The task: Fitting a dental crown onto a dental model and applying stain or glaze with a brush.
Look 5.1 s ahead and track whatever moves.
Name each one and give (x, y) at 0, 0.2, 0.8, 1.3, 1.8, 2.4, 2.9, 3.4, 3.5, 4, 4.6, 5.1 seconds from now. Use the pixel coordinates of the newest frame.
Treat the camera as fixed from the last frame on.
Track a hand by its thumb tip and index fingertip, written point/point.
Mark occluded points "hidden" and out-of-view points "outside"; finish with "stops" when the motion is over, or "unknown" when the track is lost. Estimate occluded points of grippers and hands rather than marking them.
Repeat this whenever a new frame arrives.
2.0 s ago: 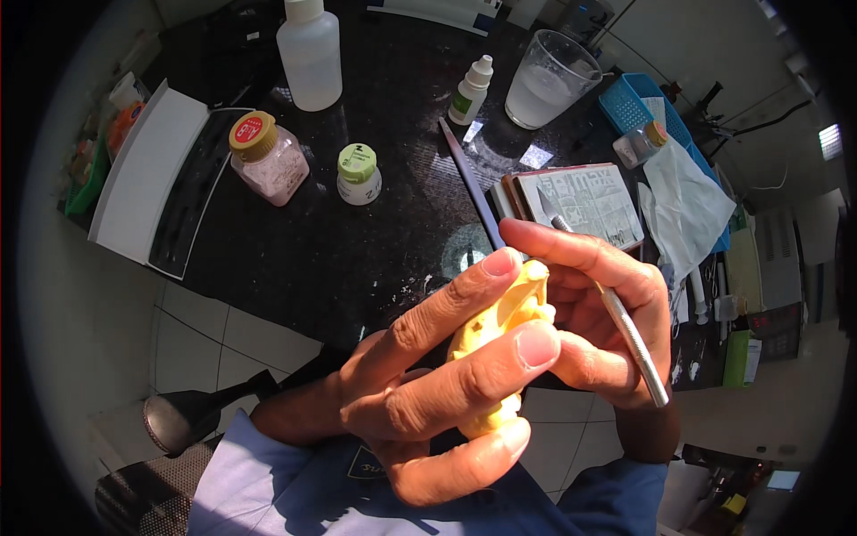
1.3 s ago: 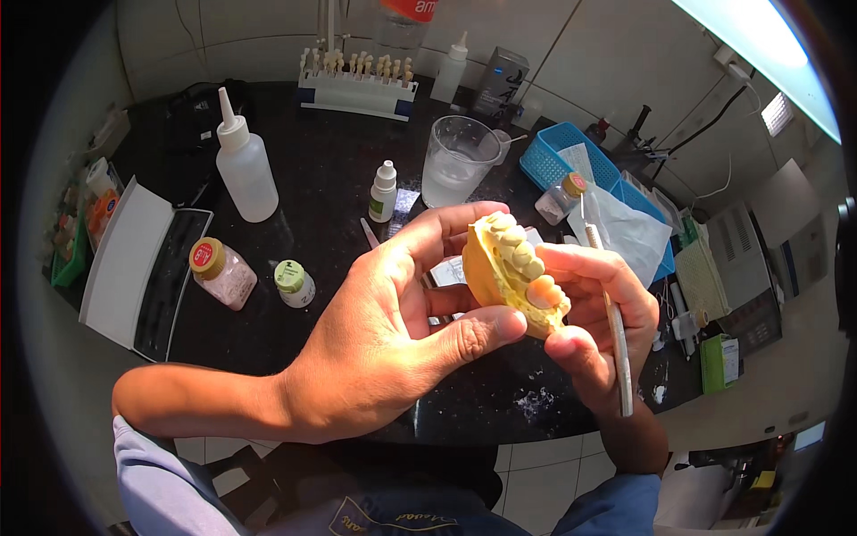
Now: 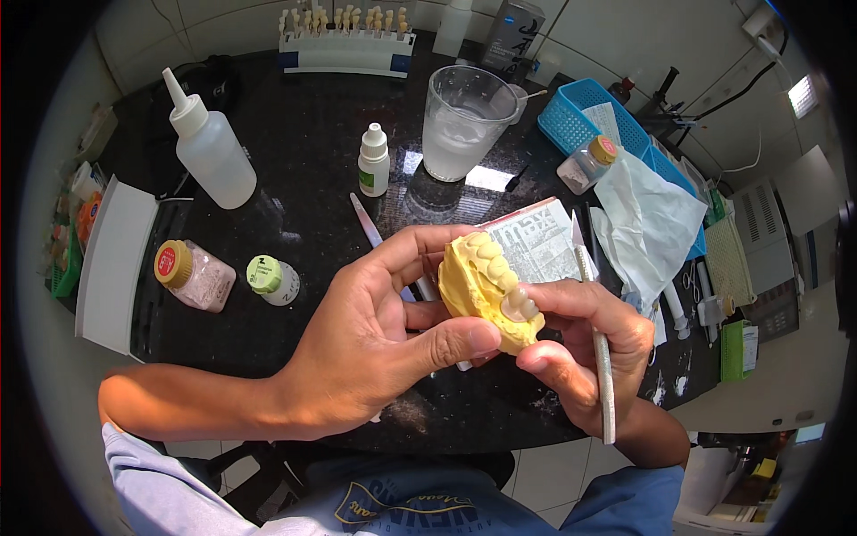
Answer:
yellow dental model: (485, 291) (489, 295) (489, 295) (491, 305) (491, 311) hidden hidden hidden hidden (492, 312) (490, 313) hidden
tooth-colored dental crown: (520, 306) (519, 310) (524, 320) (526, 333) stops
silver craft knife: (599, 335) (603, 341) (611, 340) (618, 326) stops
left hand: (499, 334)/(477, 239) (497, 334)/(481, 243) (505, 350)/(478, 223) (503, 370)/(484, 226) (505, 376)/(486, 232) unknown
right hand: (508, 364)/(518, 294) (508, 369)/(523, 289) (520, 365)/(531, 298) (546, 340)/(544, 313) (542, 346)/(541, 322) (538, 346)/(542, 324) (539, 347)/(545, 318) stops

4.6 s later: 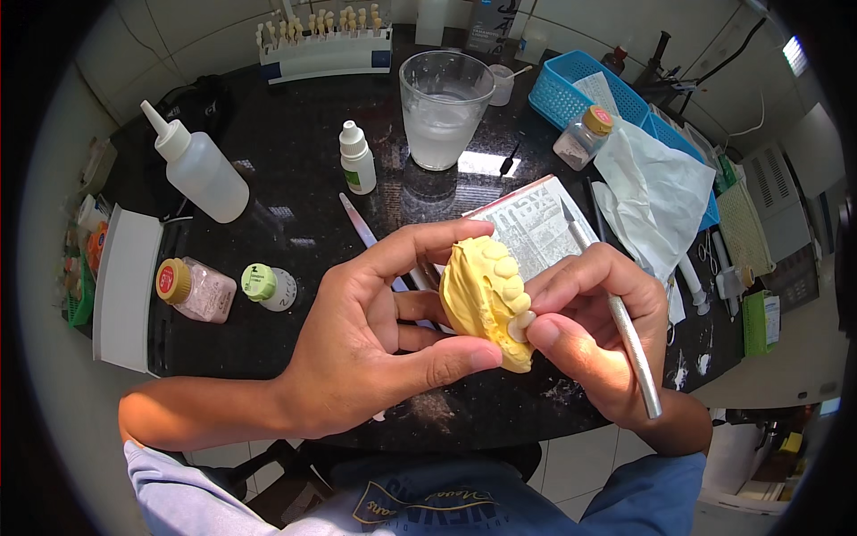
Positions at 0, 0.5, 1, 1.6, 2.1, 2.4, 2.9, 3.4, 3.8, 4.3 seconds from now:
yellow dental model: (483, 301) hidden hidden hidden (457, 280) (473, 284) (488, 271) (507, 273) hidden hidden
tooth-colored dental crown: (521, 326) (524, 327) (526, 324) (528, 321) (576, 293) (582, 306) (576, 302) (570, 299) (544, 316) (541, 314)
silver craft knife: (619, 308) (622, 309) (622, 308) (624, 305) (676, 303) (691, 319) (697, 334) (696, 341) (665, 348) (663, 330)
right hand: (538, 332)/(543, 306) (541, 331)/(547, 305) (543, 330)/(547, 303) (543, 327)/(550, 299) (583, 303)/(588, 271) (592, 318)/(604, 292) (588, 317)/(599, 291) (594, 305)/(589, 286) (567, 318)/(558, 298) (558, 315)/(549, 281)

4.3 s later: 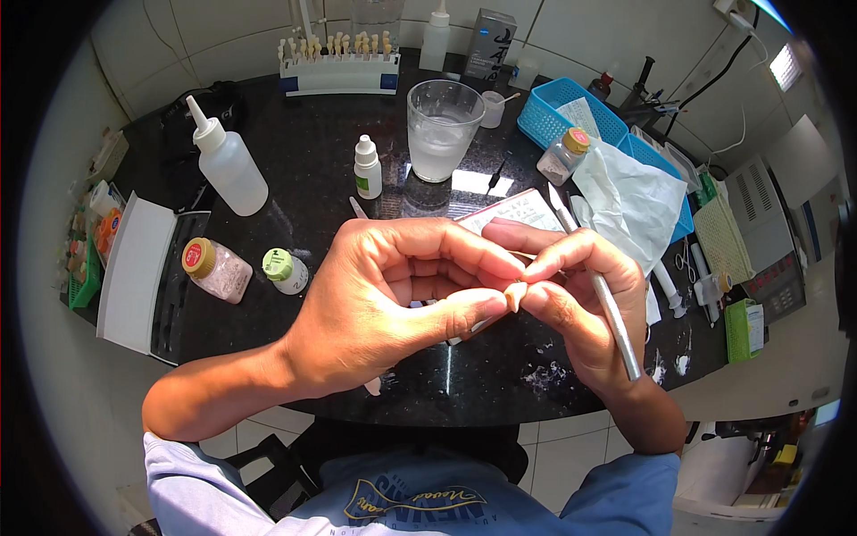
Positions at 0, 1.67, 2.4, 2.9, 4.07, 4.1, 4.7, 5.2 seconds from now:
tooth-colored dental crown: (516, 295) (457, 456) (451, 460) (417, 462) (402, 441) (402, 441) (403, 441) (389, 435)
silver craft knife: (601, 287) (551, 353) (546, 344) stops
black fine-tipped brush: (571, 220) (571, 220) (642, 238) (551, 448) (452, 479) (455, 478) (454, 475) (472, 462)
left hand: (499, 316)/(507, 273) (442, 460)/(459, 436) (441, 467)/(462, 443) (399, 465)/(421, 440) (394, 446)/(404, 420) (393, 445)/(404, 420) (393, 447)/(404, 422) (378, 435)/(388, 417)
right hand: (530, 296)/(522, 269) (596, 258)/(601, 246) (645, 206)/(642, 200) (587, 455)/(591, 379) (443, 478)/(455, 453) (443, 478)/(452, 454) (439, 475)/(449, 453) (481, 473)/(491, 449)

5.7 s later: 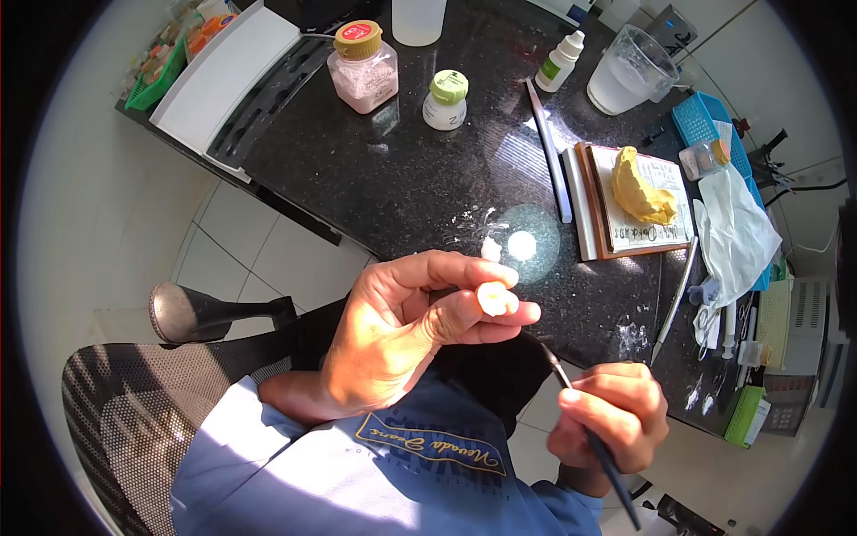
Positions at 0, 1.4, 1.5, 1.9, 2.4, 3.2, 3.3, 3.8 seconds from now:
tooth-colored dental crown: (494, 297) (507, 321) (509, 322) (506, 321) (499, 309) (500, 315) stops
black fine-tipped brush: (593, 435) (589, 380) (593, 381) (593, 383) (546, 418) (581, 385) stops
left hand: (481, 292)/(501, 277) (495, 328)/(523, 297) (495, 328)/(523, 299) (493, 329)/(522, 299) (484, 303)/(508, 285) (478, 315)/(517, 286) (478, 316)/(518, 287) (482, 321)/(520, 287)
right hand: (544, 407)/(568, 392) (546, 392)/(567, 353) (552, 391)/(569, 354) (554, 399)/(569, 362) (505, 415)/(520, 394) (538, 375)/(566, 348) stops

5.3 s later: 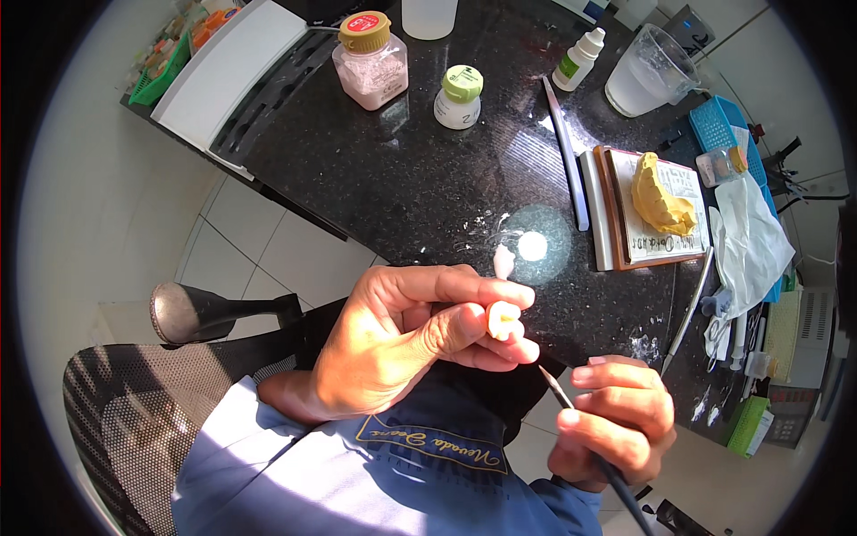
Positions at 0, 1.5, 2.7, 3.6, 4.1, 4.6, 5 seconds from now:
black fine-tipped brush: (596, 449) (569, 407) (573, 424) (556, 412) (558, 413) (558, 416) (569, 425)
left hand: (484, 312)/(519, 292) (484, 313)/(522, 306) (472, 298)/(510, 277) (460, 311)/(516, 282) (464, 311)/(515, 284) (463, 312)/(516, 284) (470, 316)/(523, 285)
right hand: (542, 431)/(566, 422) (518, 410)/(567, 377) (520, 419)/(546, 402) (504, 416)/(544, 388) (495, 421)/(541, 385) (497, 436)/(547, 393) (502, 432)/(557, 401)

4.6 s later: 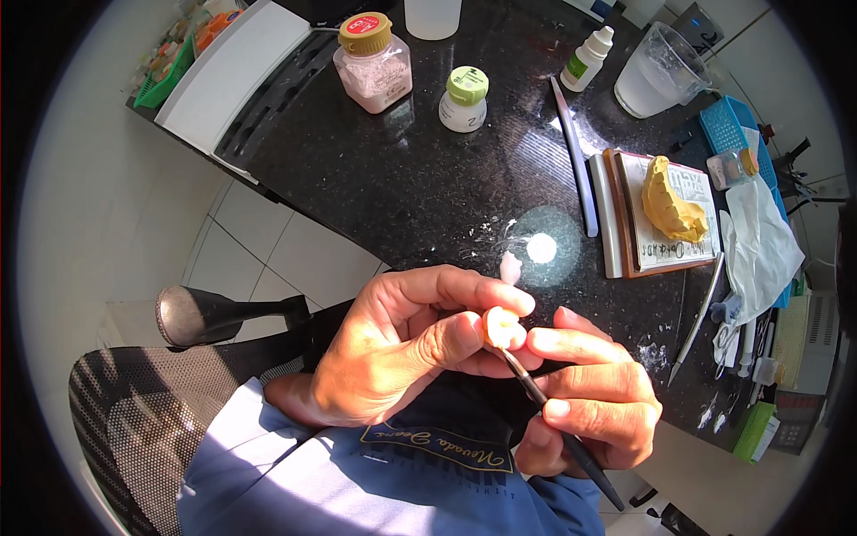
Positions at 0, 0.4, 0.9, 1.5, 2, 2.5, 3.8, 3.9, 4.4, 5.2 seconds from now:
tooth-colored dental crown: (501, 327) (513, 329) (509, 328) (476, 268) (491, 271) (482, 270) (484, 278) (493, 279) stops
black fine-tipped brush: (561, 427) (572, 436) (642, 394) (607, 370) (607, 378) (591, 369) (591, 363) (593, 372) (552, 372) (555, 373)
left hand: (464, 322)/(520, 292) (471, 326)/(526, 293) (495, 335)/(509, 297) (451, 269)/(464, 239) (457, 277)/(484, 240) (453, 274)/(472, 238) (458, 284)/(478, 243) (459, 285)/(480, 246) (459, 286)/(480, 248) (464, 289)/(483, 252)
right hand: (499, 446)/(549, 404) (505, 442)/(560, 412) (618, 379)/(647, 350) (573, 349)/(600, 331) (568, 354)/(603, 342) (550, 360)/(592, 341) (569, 375)/(613, 356) (563, 400)/(608, 370) (535, 403)/(569, 374) (531, 404)/(566, 374)

